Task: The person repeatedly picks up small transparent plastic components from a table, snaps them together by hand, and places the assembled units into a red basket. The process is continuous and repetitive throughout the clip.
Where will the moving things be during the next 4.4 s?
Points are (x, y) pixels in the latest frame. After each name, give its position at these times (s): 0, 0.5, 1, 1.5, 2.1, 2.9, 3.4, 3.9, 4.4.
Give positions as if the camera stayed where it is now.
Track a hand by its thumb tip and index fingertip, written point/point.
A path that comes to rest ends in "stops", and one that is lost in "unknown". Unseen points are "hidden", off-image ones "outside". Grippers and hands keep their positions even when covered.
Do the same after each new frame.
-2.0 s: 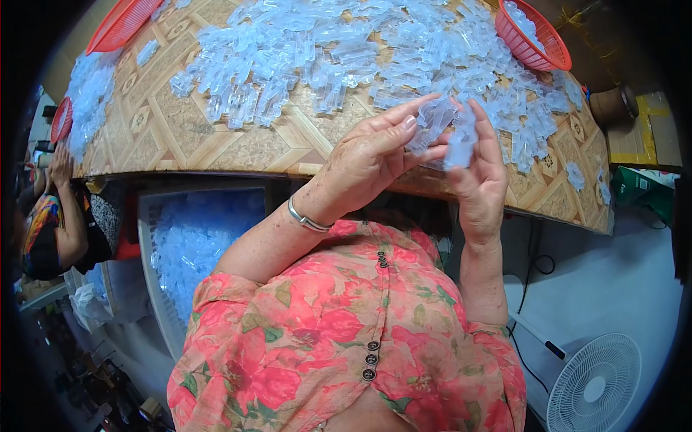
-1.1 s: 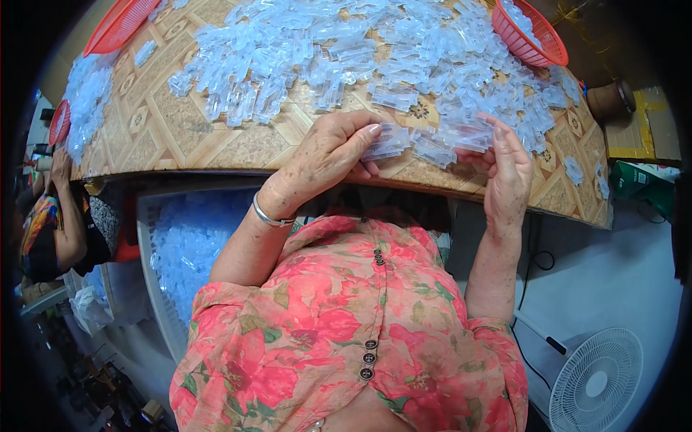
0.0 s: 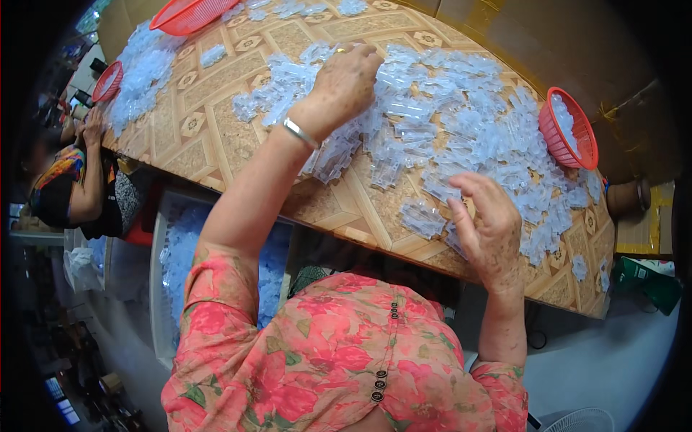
clear plastic shell half: (422, 219) (422, 219) hidden hidden (422, 219) (431, 199) (448, 218) (455, 229) (454, 233)
clear plastic shell half: hidden hidden (471, 206) (476, 228) (504, 233) (500, 235) (490, 237) (462, 233) (460, 235)
left hand: (369, 78)/(380, 60) (384, 94)/(398, 82) (442, 206)/(469, 179) (453, 219)/(464, 198) (418, 212)/(433, 183) (438, 219)/(435, 191) (440, 201)/(459, 197) (449, 225)/(461, 206) (451, 229)/(466, 207)
right hand: (457, 201)/(460, 181) (468, 224)/(474, 207) (485, 217)/(481, 197) (502, 249)/(482, 208) (534, 257)/(505, 202) (534, 257)/(494, 201) (482, 261)/(501, 199) (440, 250)/(482, 203) (439, 252)/(478, 209)

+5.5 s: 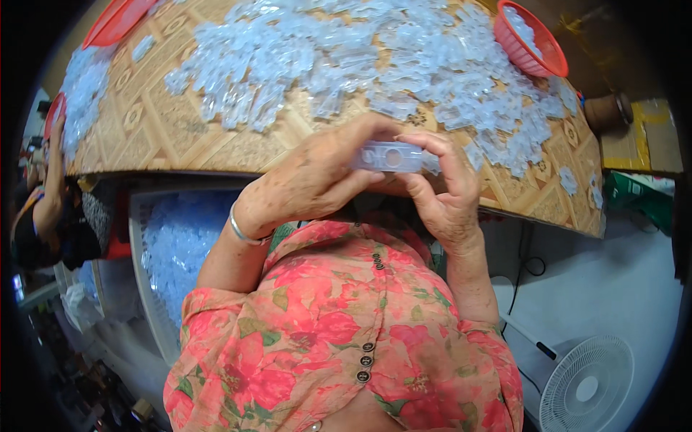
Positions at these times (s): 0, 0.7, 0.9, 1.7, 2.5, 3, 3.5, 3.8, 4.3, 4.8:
clear plastic shell half: (389, 158) (377, 139) (373, 137) (374, 137) (373, 134) (378, 137) (377, 135) (373, 137) (368, 128) (375, 134)
clear plastic shell half: (393, 159) (380, 141) (377, 139) (377, 138) (375, 135) (381, 138) (380, 136) (376, 138) (370, 129) (375, 135)
small clear plastic button: hidden hidden hidden (506, 176) (487, 175) (411, 144) (386, 129) hidden hidden hidden
left hand: (375, 172)/(396, 126) (370, 152)/(370, 127) (367, 151)/(365, 126) (364, 148)/(368, 122) (363, 144)/(367, 121) (372, 151)/(372, 123) (372, 150)/(371, 121) (364, 153)/(360, 122) (369, 128)/(368, 112) (360, 133)/(376, 88)
right hand: (401, 171)/(410, 135) (463, 109)/(472, 80) (502, 80)/(502, 69) (506, 174)/(510, 167) (487, 180)/(498, 164) (415, 155)/(421, 135) (389, 138)/(394, 120) (394, 129)/(401, 116) (373, 116)/(378, 123) (366, 119)/(371, 131)

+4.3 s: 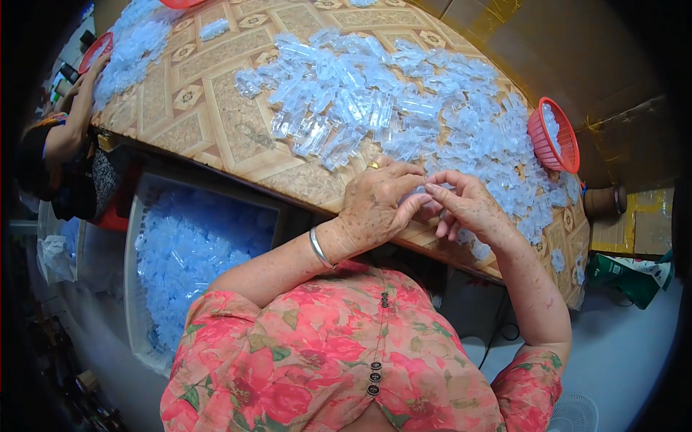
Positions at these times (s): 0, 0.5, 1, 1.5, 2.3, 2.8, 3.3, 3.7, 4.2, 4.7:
clear plastic shell half: hidden hidden hidden hidden hidden hidden hidden hidden (415, 138) (422, 154)
left hand: (422, 196)/(424, 182) (413, 198)/(439, 164) (394, 202)/(418, 173) (195, 196)/(192, 176) outside (386, 11)/outside (422, 74)/(414, 57) (427, 76)/(439, 60) (406, 112)/(417, 110) (422, 125)/(430, 125)
right hand: (427, 186)/(424, 190) (422, 187)/(418, 196) (432, 192)/(432, 175) (438, 233)/(444, 216) (431, 255)/(433, 246) (429, 249)/(432, 237) (430, 231)/(436, 221) (437, 222)/(443, 217) (436, 207)/(458, 173) (445, 170)/(466, 137)

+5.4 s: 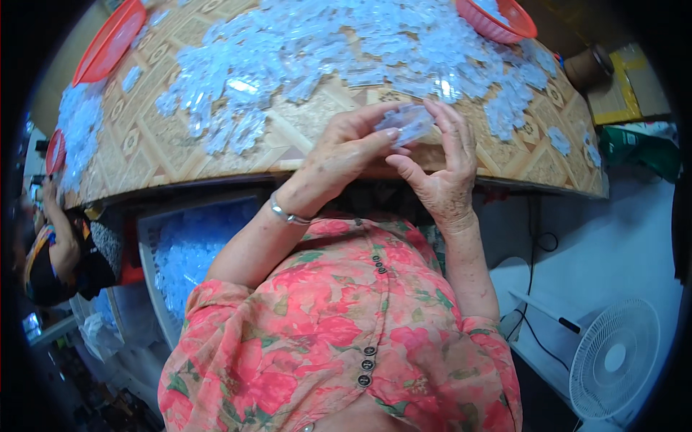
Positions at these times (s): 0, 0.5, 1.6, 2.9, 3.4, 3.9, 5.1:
clear plastic shell half: (405, 124) (398, 118) (390, 119) (412, 126) (415, 135) (414, 135) (391, 136)
clear plastic shell half: hidden (498, 121) (452, 115) (425, 142) (420, 139) (418, 138) (393, 137)
left hand: (395, 130)/(404, 109) (388, 118)/(395, 108) (364, 106)/(392, 106) (406, 133)/(419, 104) (407, 136)/(419, 102) (407, 136)/(420, 101) (381, 146)/(389, 120)
right hand: (399, 147)/(430, 104) (492, 137)/(503, 131) (437, 134)/(467, 97) (405, 164)/(438, 108) (397, 162)/(431, 107) (394, 162)/(432, 109) (403, 150)/(406, 124)

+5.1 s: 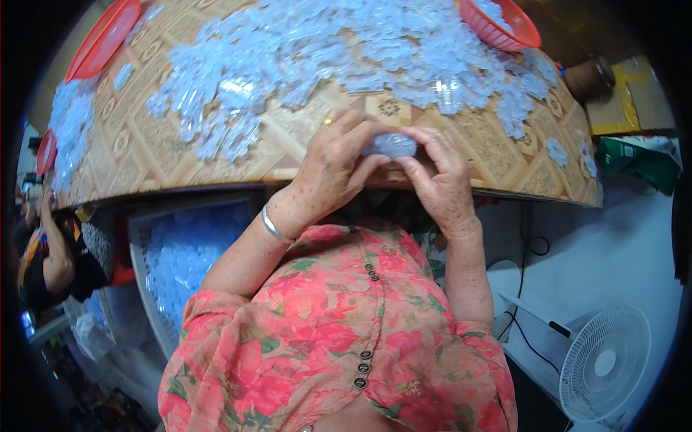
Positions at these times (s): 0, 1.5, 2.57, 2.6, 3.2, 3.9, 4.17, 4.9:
small clear plastic button: hidden (505, 113) (430, 138) (426, 138) (400, 135) hidden hidden hidden
left hand: (379, 155)/(388, 130) (383, 153)/(385, 127) (385, 155)/(386, 129) (386, 155)/(386, 130) (386, 155)/(387, 126) (383, 148)/(383, 120) (395, 139)/(389, 116) (386, 135)/(403, 98)
right hand: (401, 160)/(405, 133) (509, 111)/(512, 105) (434, 146)/(434, 131) (429, 146)/(429, 131) (404, 143)/(397, 122) (395, 136)/(395, 111) (407, 118)/(407, 115) (396, 131)/(389, 137)

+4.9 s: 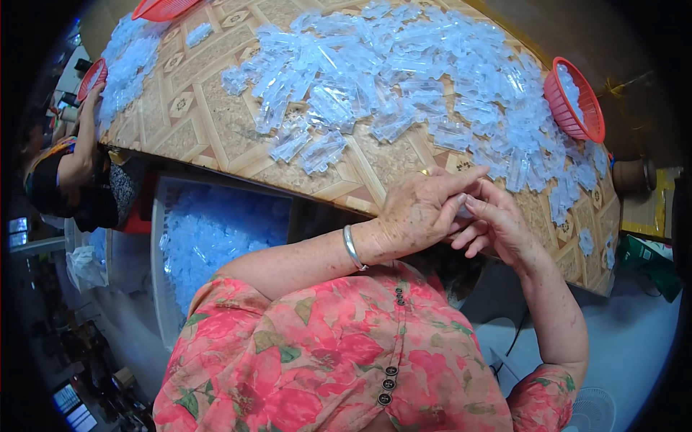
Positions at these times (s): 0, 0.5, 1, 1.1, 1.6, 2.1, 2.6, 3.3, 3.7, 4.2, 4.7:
clear plastic shell half: (518, 171) (518, 171) (518, 171) (518, 171) (518, 171) (518, 171) (518, 171) (544, 200) (503, 204) (487, 211) (529, 227)
clear plastic shell half: (463, 207) (436, 213) hidden hidden hidden hidden hidden hidden hidden hidden hidden
clear plastic shell half: (464, 208) (437, 214) hidden hidden hidden hidden hidden hidden hidden hidden hidden
clear plastic shell half: (322, 152) (322, 152) (322, 152) (322, 152) (351, 156) (396, 173) (409, 185) (456, 177) (474, 192) (474, 198) (482, 206)
left hand: (458, 193)/(483, 165) (440, 198)/(446, 188) (253, 224)/(251, 206) (280, 199)/(282, 176) (335, 170)/(347, 137) (399, 194)/(402, 130) (410, 199)/(411, 160) (464, 188)/(457, 168) (476, 188)/(481, 179) (461, 181)/(480, 183) (473, 188)/(492, 189)
right hand: (467, 193)/(455, 192) (478, 188)/(465, 175) (477, 198)/(462, 186) (477, 198)/(463, 186) (475, 204)/(464, 190) (476, 207)/(464, 191) (524, 193)/(536, 182) (532, 216)/(546, 212) (484, 225)/(495, 215) (472, 222)/(495, 199) (543, 243)/(532, 197)

